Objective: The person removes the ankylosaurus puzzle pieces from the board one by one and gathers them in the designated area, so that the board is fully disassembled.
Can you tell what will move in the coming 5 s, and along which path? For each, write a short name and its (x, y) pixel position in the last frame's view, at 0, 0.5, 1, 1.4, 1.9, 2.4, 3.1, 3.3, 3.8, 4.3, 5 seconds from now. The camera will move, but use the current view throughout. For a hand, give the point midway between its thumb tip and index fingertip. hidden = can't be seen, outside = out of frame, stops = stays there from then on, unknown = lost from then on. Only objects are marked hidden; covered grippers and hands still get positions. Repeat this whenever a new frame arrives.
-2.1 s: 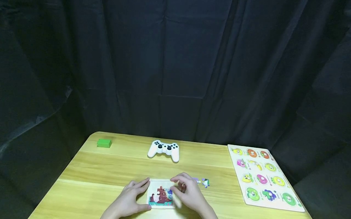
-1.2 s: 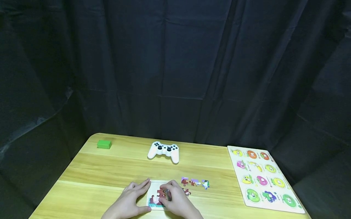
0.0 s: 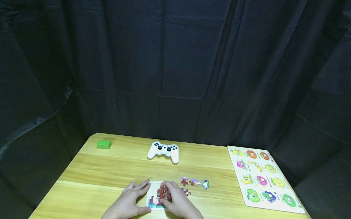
dark red cross-shaped puzzle piece: (161, 193) (162, 193) (162, 189) (189, 185) (200, 193) (195, 193) stops
blue and orange puzzle piece: (168, 194) (168, 194) (168, 194) (168, 194) (168, 194) (168, 194) (168, 194) (168, 194) (167, 195) (162, 195) (160, 195)
small square wooden puzzle board: (161, 195) (161, 195) (161, 195) (161, 195) (161, 195) (161, 195) (161, 195) (161, 195) (160, 196) (154, 195) (153, 196)
left hand: (160, 192) (160, 192) (160, 192) (160, 191) (160, 191) (160, 192) (159, 191) (159, 191) (167, 202) (164, 205) (163, 203)
right hand: (167, 190) (167, 189) (169, 184) (196, 181) (205, 189) (201, 189) (201, 183) (184, 184) (172, 192) (168, 193) (166, 193)

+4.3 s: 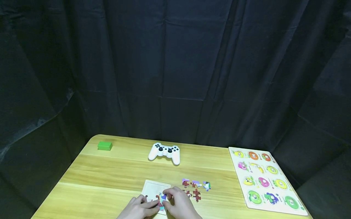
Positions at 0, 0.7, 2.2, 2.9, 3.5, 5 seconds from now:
blue and orange puzzle piece: (163, 197) (161, 197) (162, 198) (164, 195) (208, 194) (208, 197)
left hand: (166, 207) (164, 205) (164, 203) (164, 203) (164, 203) (159, 192)
right hand: (169, 194) (167, 194) (169, 193) (172, 190) (213, 188) (212, 185)

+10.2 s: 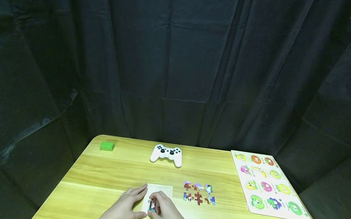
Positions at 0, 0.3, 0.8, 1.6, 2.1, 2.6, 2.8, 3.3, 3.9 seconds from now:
teal corner puzzle piece with dinosaur tail: (151, 206) (149, 206) (149, 202) (186, 213) stops
right hand: (156, 200) (154, 200) (157, 196) (192, 208) (191, 208) (191, 207) (191, 205) (165, 199) (162, 204)

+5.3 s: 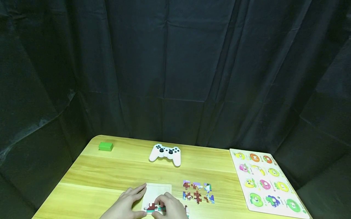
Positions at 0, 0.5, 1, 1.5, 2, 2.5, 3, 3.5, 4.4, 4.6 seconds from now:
dark red puzzle piece with teal edge: (152, 208) (152, 208) (152, 207) (165, 191) (187, 189) (200, 215) stops
right hand: (160, 204) (160, 204) (159, 203) (172, 187) (194, 187) (208, 210) (206, 209) (205, 205) (165, 204) (167, 204)

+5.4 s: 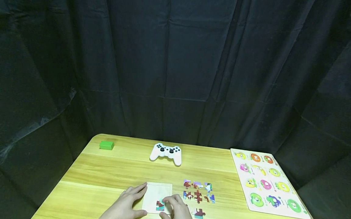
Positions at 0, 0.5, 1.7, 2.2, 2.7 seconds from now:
teal and red corner puzzle piece: (160, 206) (161, 206) (205, 199) (211, 213) hidden
right hand: (167, 201) (168, 202) (210, 195) (216, 207) unknown

